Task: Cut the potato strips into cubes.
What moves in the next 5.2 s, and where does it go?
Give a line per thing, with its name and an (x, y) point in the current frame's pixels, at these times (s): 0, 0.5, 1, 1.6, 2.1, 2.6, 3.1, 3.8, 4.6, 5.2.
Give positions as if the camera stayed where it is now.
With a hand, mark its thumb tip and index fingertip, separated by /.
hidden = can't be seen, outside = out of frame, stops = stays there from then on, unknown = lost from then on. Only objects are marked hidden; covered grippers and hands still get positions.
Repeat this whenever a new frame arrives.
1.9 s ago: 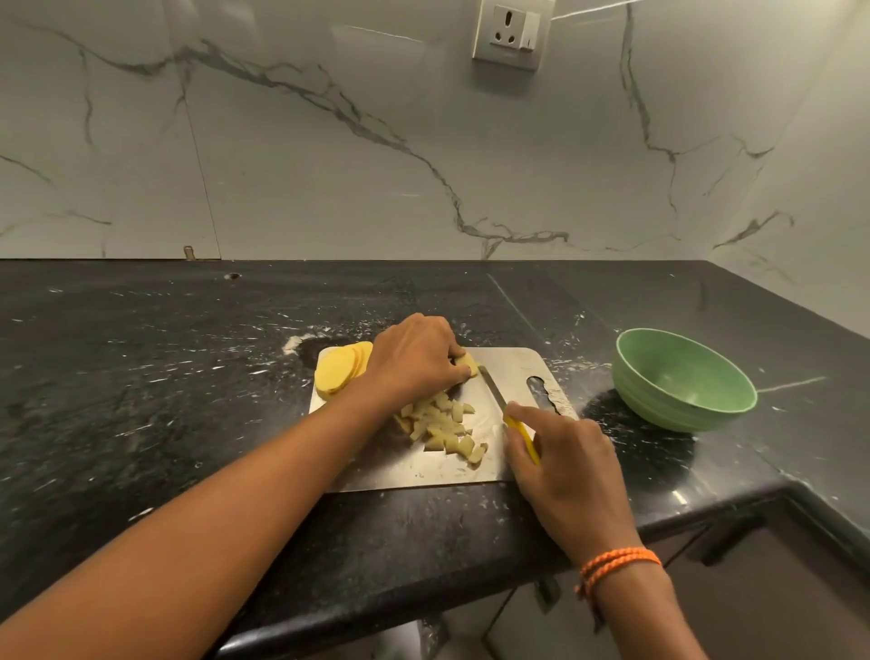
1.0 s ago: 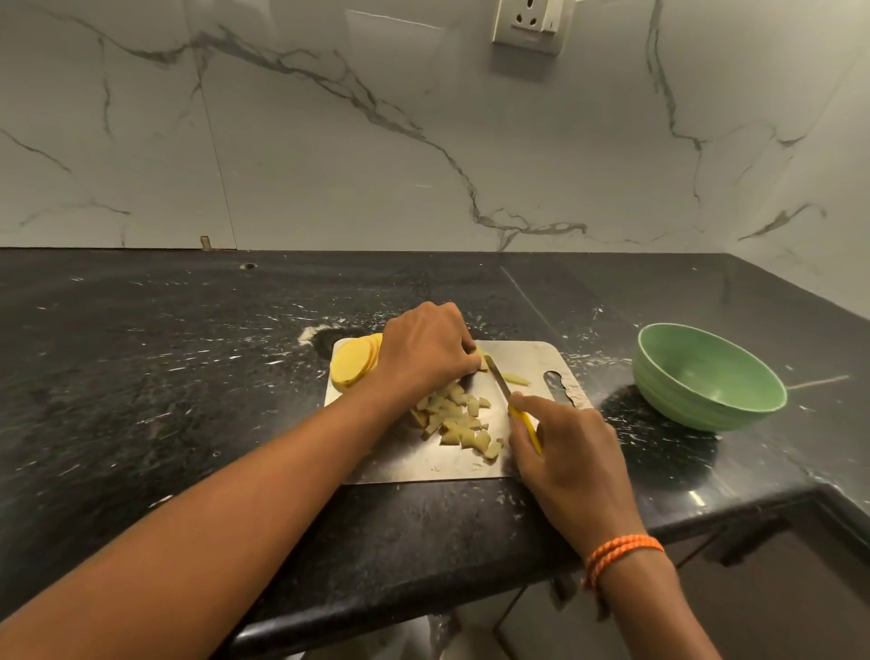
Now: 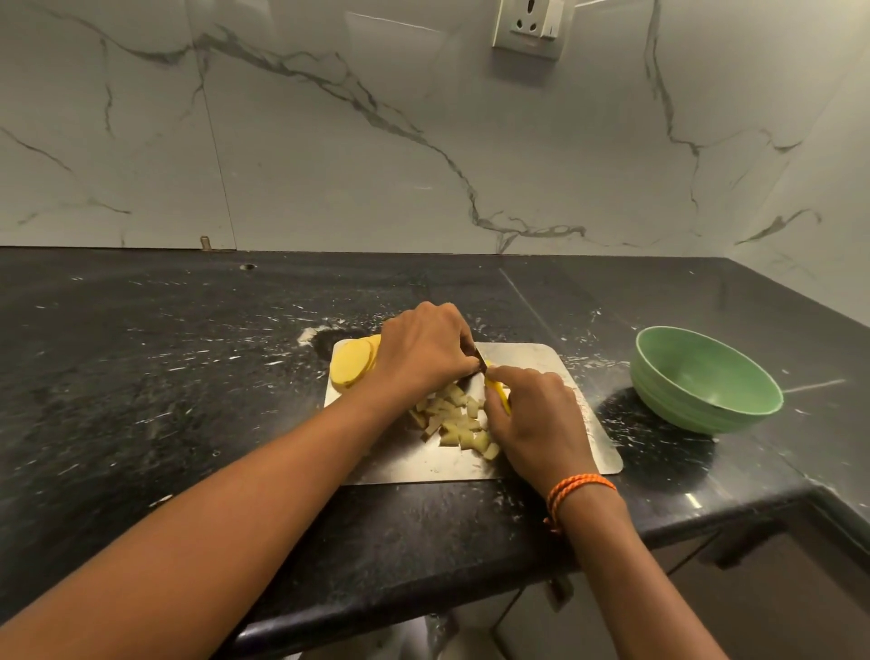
yellow-handled knife: (493, 382) (531, 403) (549, 386) (553, 386) (547, 385) (529, 386) (521, 388) (513, 384) (505, 388) (510, 380)
bunch of potato strips: (478, 361) (481, 362) (485, 372) (505, 398) (499, 366) (496, 362) (487, 362) (490, 361) (489, 362) (477, 358)
left hand: (482, 350)/(468, 339) (470, 343)/(471, 339) (474, 357)/(489, 349) (501, 398)/(504, 382) (501, 359)/(489, 353) (493, 354)/(489, 336) (470, 354)/(472, 345) (494, 353)/(479, 340) (489, 350)/(475, 342) (461, 332)/(458, 336)
right hand: (487, 382)/(488, 377) (540, 422)/(536, 392) (557, 397)/(559, 372) (559, 396)/(564, 370) (550, 396)/(552, 371) (526, 394)/(531, 367) (515, 396)/(520, 376) (510, 395)/(509, 377) (502, 402)/(500, 390) (511, 393)/(509, 362)

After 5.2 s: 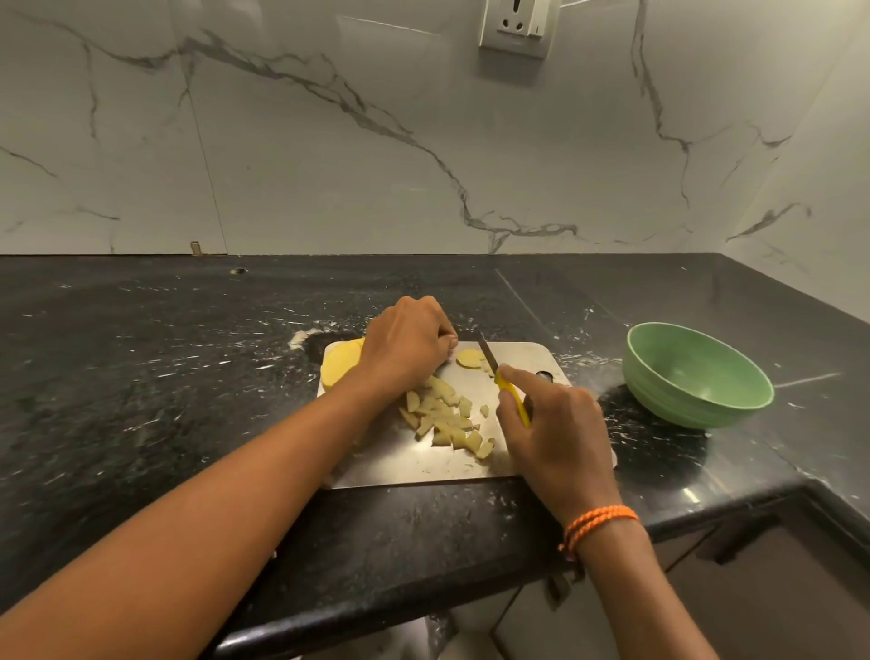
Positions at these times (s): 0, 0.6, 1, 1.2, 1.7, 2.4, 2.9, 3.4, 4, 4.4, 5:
yellow-handled knife: (500, 378) (498, 405) (501, 377) (484, 376) (507, 416) (499, 397) (483, 391) (522, 375) (531, 379) (519, 377) (512, 387)
bunch of potato strips: (469, 358) (481, 364) (473, 360) (473, 359) (481, 364) (443, 378) (435, 380) hidden hidden hidden hidden
round potato slice: (339, 362) (339, 362) (339, 362) (339, 362) (339, 362) (339, 362) (339, 365) (391, 321) (489, 356) (482, 360) (480, 359)
left hand: (453, 332)/(450, 336) (472, 349)/(456, 341) (449, 335)/(447, 332) (453, 338)/(450, 335) (473, 353)/(455, 344) (409, 383)/(423, 343) (363, 353)/(366, 336) (418, 303)/(414, 284) (483, 369)/(483, 333) (486, 372)/(481, 334) (492, 365)/(478, 328)
right hand: (501, 392)/(499, 361) (498, 419)/(498, 400) (503, 398)/(499, 362) (486, 391)/(479, 363) (512, 434)/(502, 402) (526, 416)/(505, 379) (505, 405)/(492, 375) (534, 386)/(531, 362) (528, 390)/(537, 359) (518, 387)/(520, 356) (508, 398)/(504, 365)

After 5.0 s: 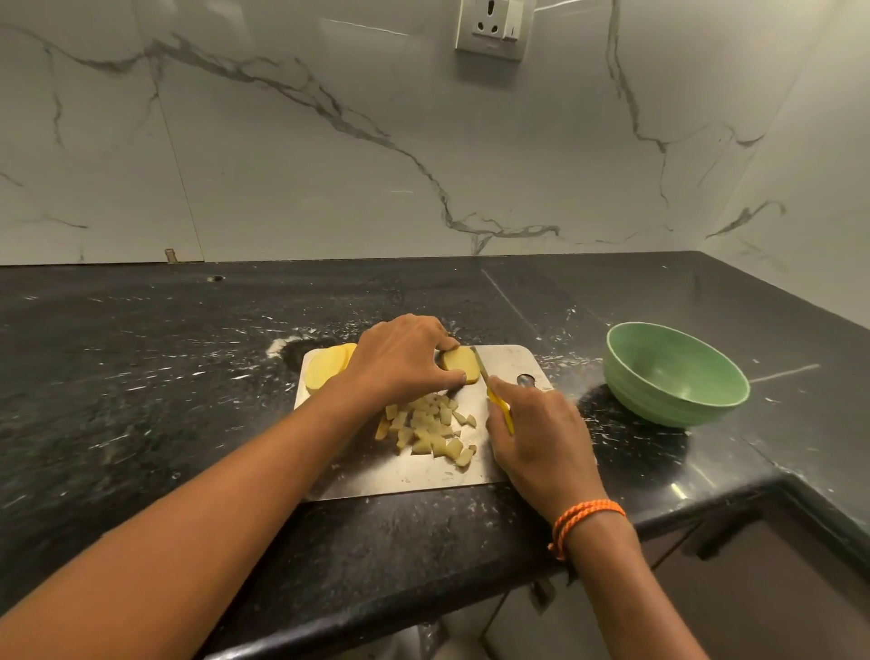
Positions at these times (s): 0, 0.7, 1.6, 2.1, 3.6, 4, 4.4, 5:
yellow-handled knife: (492, 391) (481, 380) (476, 380) (492, 398) (468, 376) (468, 375) (486, 410) (465, 375)
left hand: (473, 368)/(459, 332) (467, 365)/(448, 335) (466, 366)/(445, 334) (465, 364)/(446, 333) (461, 364)/(439, 336) stops
right hand: (488, 402)/(484, 369) (480, 390)/(472, 371) (474, 387)/(470, 373) (489, 414)/(489, 376) (464, 384)/(461, 360) (467, 383)/(463, 364) (483, 425)/(480, 389) (464, 383)/(457, 366)

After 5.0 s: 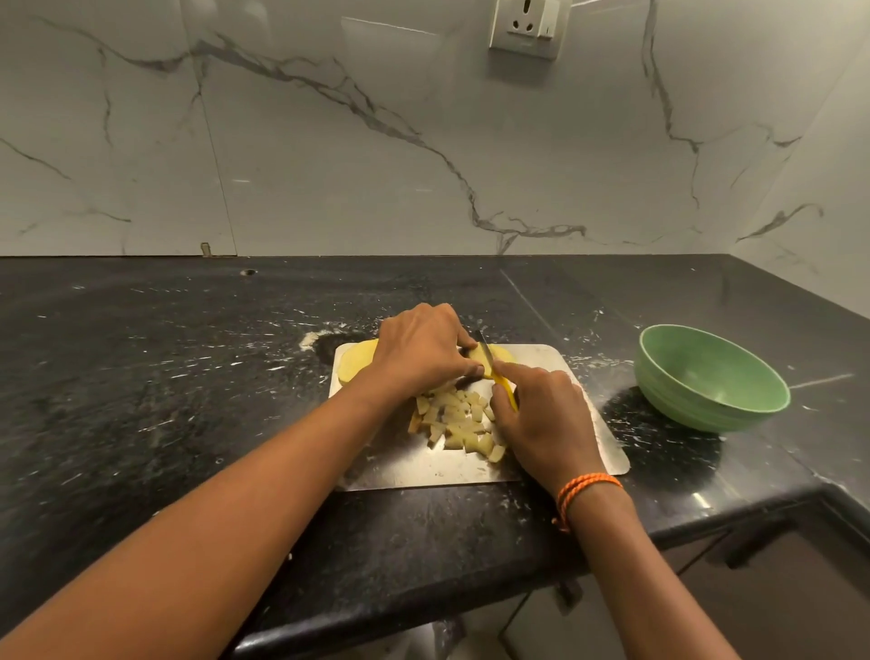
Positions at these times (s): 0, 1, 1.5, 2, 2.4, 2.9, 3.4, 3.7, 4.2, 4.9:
yellow-handled knife: (496, 373) (502, 376) (501, 390) (508, 384) (488, 375) (518, 410) (542, 385) (533, 386) (543, 381) (520, 384)
left hand: (486, 359)/(467, 333) (485, 354)/(467, 334) (482, 354)/(463, 339) (476, 344)/(464, 333) (479, 349)/(466, 336) (476, 347)/(463, 335) (473, 343)/(478, 329) (488, 349)/(495, 320) (497, 357)/(489, 327) (468, 352)/(470, 331)
right hand: (496, 381)/(488, 363) (501, 384)/(495, 356) (501, 407)/(500, 392) (506, 396)/(503, 362) (486, 385)/(479, 359) (519, 426)/(513, 392) (543, 393)/(541, 364) (534, 395)/(531, 362) (542, 389)/(541, 356) (518, 389)/(517, 372)

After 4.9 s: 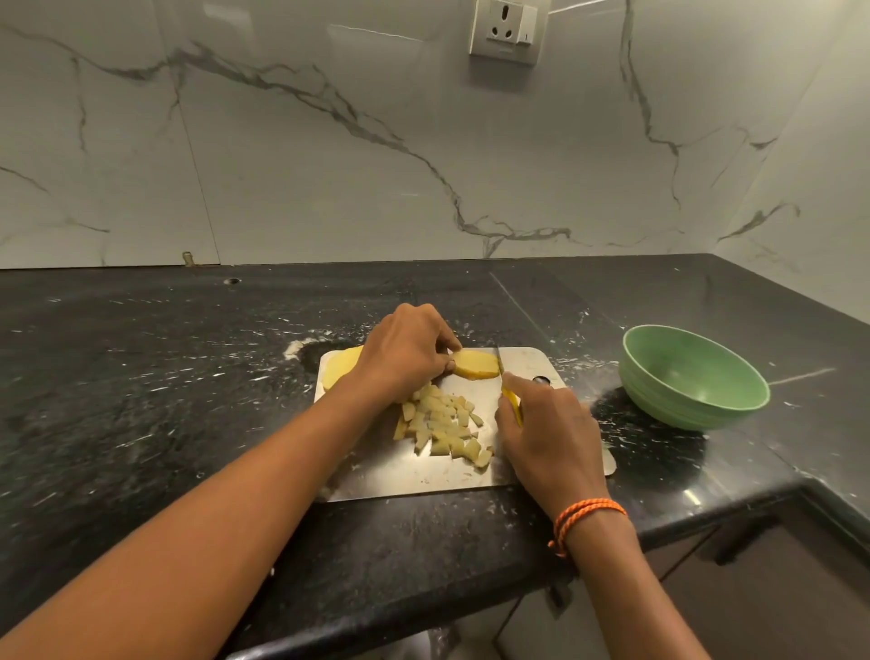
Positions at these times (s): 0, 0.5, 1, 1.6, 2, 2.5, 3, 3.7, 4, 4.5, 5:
yellow-handled knife: (506, 388) (501, 382) (520, 396) (506, 407) (501, 385) (486, 386) (501, 389) (478, 382) (479, 388) (496, 385) (476, 380)
left hand: (454, 357)/(455, 336) (481, 363)/(465, 336) (480, 360)/(460, 332) (478, 356)/(455, 332) (478, 361)/(456, 331) (477, 363)/(455, 344) (469, 363)/(449, 337) stops
right hand: (503, 393)/(503, 376) (500, 393)/(497, 366) (520, 414)/(517, 380) (504, 422)/(501, 398) (501, 394)/(498, 363) (487, 399)/(480, 382) (501, 404)/(496, 372) (477, 389)/(474, 375) (478, 399)/(479, 388) (498, 400)/(496, 365) (478, 392)/(470, 367)

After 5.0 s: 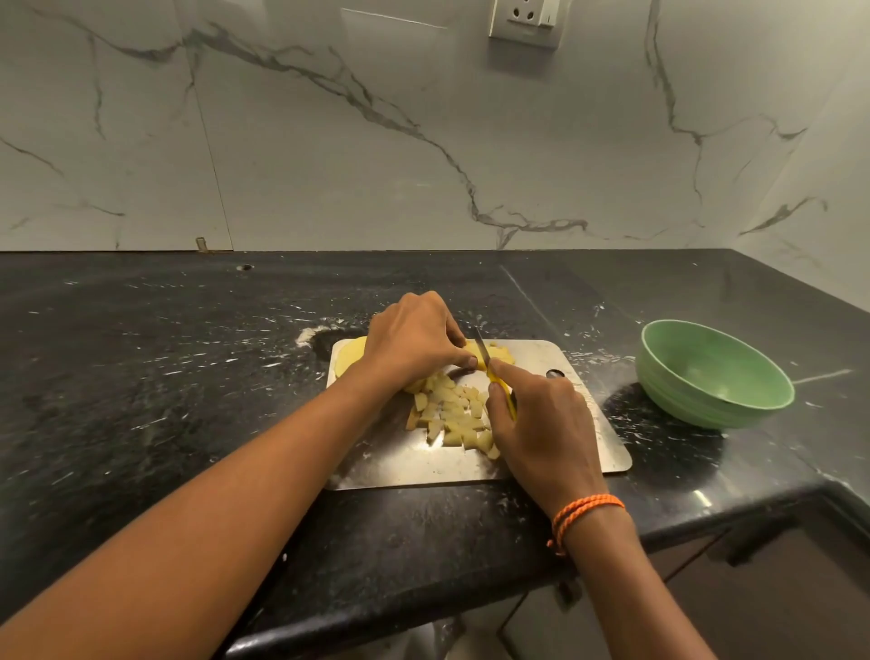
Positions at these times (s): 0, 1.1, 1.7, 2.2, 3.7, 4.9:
yellow-handled knife: (491, 372) (510, 386) (487, 376) (481, 382) (535, 376) (494, 386)
left hand: (478, 353)/(458, 335) (473, 351)/(456, 339) (454, 338)/(450, 335) (466, 352)/(452, 345) (450, 325)/(475, 317) (476, 359)/(480, 358)
right hand: (492, 384)/(485, 359) (509, 407)/(506, 367) (486, 392)/(481, 357) (479, 399)/(473, 368) (551, 389)/(542, 359) (516, 405)/(505, 374)

